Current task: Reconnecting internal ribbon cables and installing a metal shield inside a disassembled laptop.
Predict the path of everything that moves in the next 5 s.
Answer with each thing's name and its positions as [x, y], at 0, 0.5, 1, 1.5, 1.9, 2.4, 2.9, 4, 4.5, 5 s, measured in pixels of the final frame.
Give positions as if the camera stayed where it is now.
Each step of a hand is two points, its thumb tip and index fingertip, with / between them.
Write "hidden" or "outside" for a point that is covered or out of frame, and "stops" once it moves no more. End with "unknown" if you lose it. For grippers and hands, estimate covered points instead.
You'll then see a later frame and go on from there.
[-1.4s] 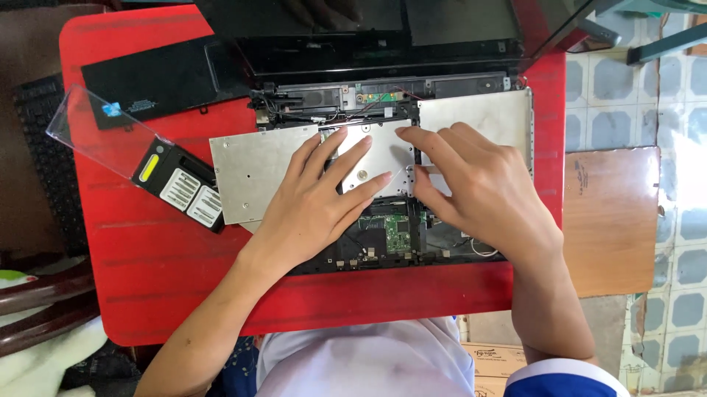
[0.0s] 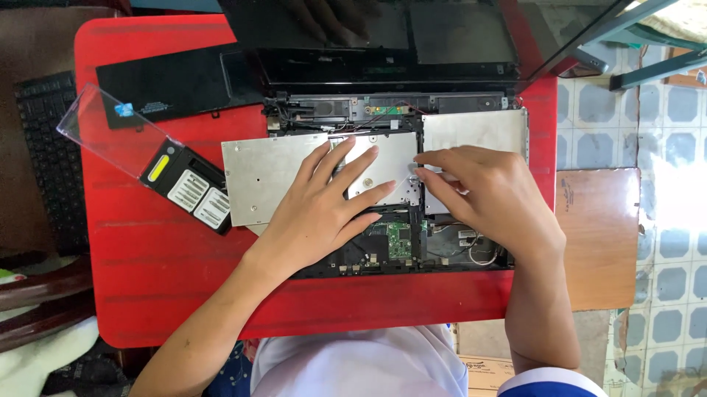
left hand: [376, 214]/[391, 181] [378, 218]/[390, 186] [382, 218]/[394, 183] [378, 216]/[388, 182] [376, 216]/[387, 183] [373, 217]/[383, 169] [378, 217]/[375, 166] [376, 214]/[387, 177] stops
right hand: [427, 173]/[421, 157] [425, 178]/[419, 154] [395, 154]/[381, 120] [379, 129]/[365, 103] [381, 124]/[376, 107] [368, 126]/[377, 109] [388, 143]/[361, 97] [434, 179]/[418, 163] [427, 193]/[411, 180] [426, 201]/[404, 182]

